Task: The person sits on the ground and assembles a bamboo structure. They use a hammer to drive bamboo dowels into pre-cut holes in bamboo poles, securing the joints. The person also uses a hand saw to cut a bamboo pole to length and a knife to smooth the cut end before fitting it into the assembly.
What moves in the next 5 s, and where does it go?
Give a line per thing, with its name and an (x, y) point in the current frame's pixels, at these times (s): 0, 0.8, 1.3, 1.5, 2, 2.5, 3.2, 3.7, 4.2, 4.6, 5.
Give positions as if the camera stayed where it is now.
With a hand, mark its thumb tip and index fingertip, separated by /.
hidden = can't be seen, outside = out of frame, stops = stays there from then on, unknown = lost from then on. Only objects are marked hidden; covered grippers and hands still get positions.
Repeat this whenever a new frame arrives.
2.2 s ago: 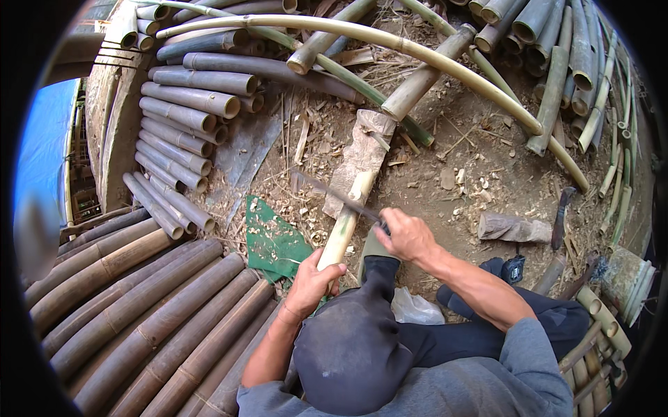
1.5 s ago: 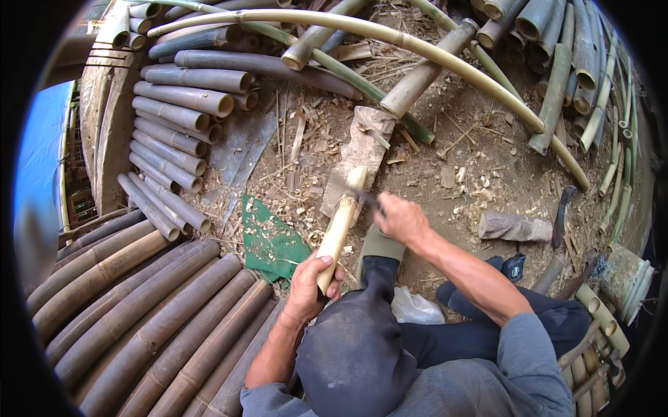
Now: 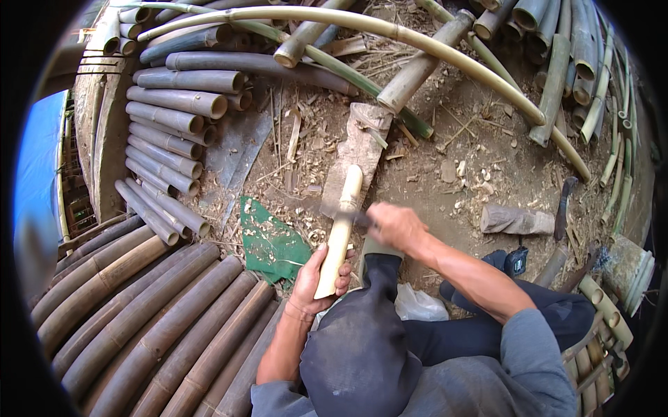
short pale bamboo piece: (340, 231) (334, 231) (334, 228) (323, 227) (533, 167) (573, 254) (533, 194) (534, 203) (539, 202) (534, 202) (532, 204)
straight knife with wooden handle: (353, 217) (358, 177) (358, 173) (367, 173) (409, 177) stops
long pale bamboo pole with attached crosspiece: (402, 34) (402, 34) (402, 34) (402, 34) (402, 34) (465, 87) (435, 175) (456, 195) (449, 196) (450, 199) (455, 188)
left hand: (322, 242)/(351, 250) (314, 238)/(347, 243) (311, 239)/(342, 244) (311, 270)/(318, 265) (467, 115)/(450, 113) (484, 108)/(489, 92) (482, 178)/(468, 151) (530, 145)/(516, 148) (532, 133)/(516, 143) (529, 134)/(515, 150) (535, 143)/(524, 153)
right hand: (369, 218)/(373, 212) (376, 209)/(381, 199) (379, 200)/(385, 193) (388, 196)/(394, 170) (548, 223)/(553, 190) (572, 271)/(567, 262) (535, 209)/(533, 197) (539, 219)/(535, 203) (542, 220)/(537, 206) (538, 222)/(532, 208) (538, 230)/(532, 214)

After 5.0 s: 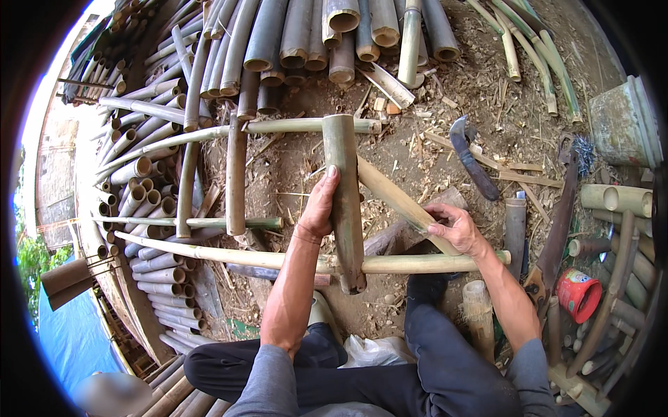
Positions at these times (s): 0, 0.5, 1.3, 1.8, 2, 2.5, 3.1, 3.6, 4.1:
long pale bamboo pole with attached crosspiece: (297, 263) (320, 262) (317, 261) (305, 261) (306, 259) (303, 259) (302, 254) (319, 255) (322, 257)
left hand: (332, 168)/(352, 174) (331, 161)/(352, 173) (335, 155)/(355, 168) (338, 161)/(357, 169) (342, 160)/(359, 167) (348, 163)/(362, 161) (342, 174)/(357, 170) (338, 168)/(353, 168) (340, 152)/(356, 163)

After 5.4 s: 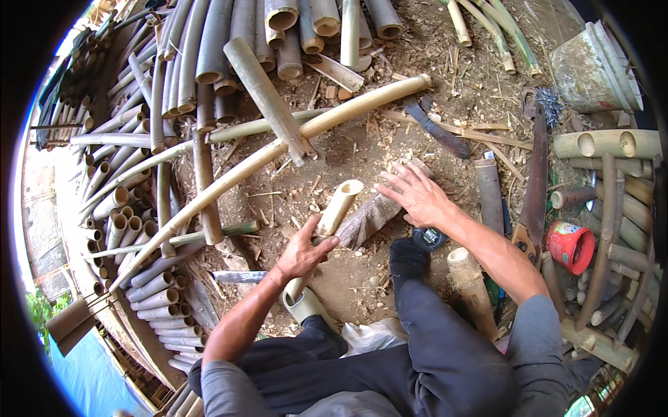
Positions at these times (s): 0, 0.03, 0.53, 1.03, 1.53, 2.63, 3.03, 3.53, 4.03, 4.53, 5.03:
short pale bamboo piece: (322, 239) (324, 239) (356, 192) (362, 188) (365, 192) (376, 196) stops
short wooden block: (378, 211) (378, 210) (403, 157) (406, 161) (408, 163) (407, 174) stops
curved knife with dark handle: (434, 129) (434, 129) (434, 129) (434, 129) (434, 129) (445, 219) (435, 226) (436, 221) (435, 215) (439, 215) (429, 217)
black tape measure: (429, 237) (429, 237) (429, 237) (444, 246) (451, 251) hidden hidden hidden hidden hidden hidden
left hand: (338, 240)/(326, 217) (341, 240)/(330, 218) (378, 196)/(367, 177) (388, 183)/(384, 172) (392, 190)/(388, 177) (416, 218)/(389, 186) (414, 219)/(389, 185) (415, 216)/(389, 184) (418, 207)/(389, 188) (415, 218)/(391, 186) (415, 212)/(390, 187)
right hand: (404, 206)/(380, 182) (405, 208)/(380, 181) (410, 200)/(443, 172) (445, 252)/(465, 223) (414, 221)/(439, 186) (438, 214)/(438, 210) (425, 219)/(426, 222) (424, 215)/(426, 217) (437, 202)/(438, 214) (431, 209)/(436, 213) (417, 212)/(432, 216)

